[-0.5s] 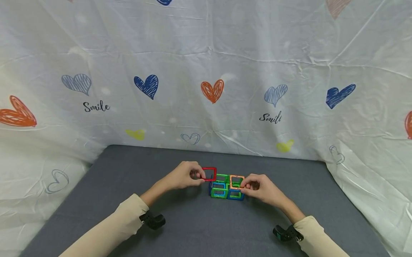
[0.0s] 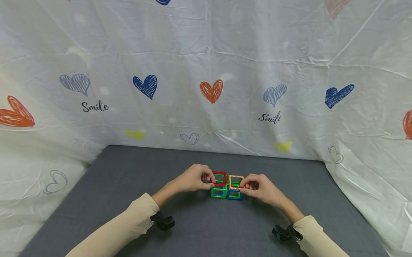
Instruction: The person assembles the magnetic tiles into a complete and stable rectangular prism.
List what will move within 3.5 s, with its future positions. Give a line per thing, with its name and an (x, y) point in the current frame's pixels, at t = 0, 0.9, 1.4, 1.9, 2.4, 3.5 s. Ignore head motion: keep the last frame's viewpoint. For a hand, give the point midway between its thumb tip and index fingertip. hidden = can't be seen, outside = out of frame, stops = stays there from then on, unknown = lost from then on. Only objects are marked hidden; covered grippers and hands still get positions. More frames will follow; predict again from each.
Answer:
right hand: (240, 191) (240, 190) (240, 188) (242, 183) stops

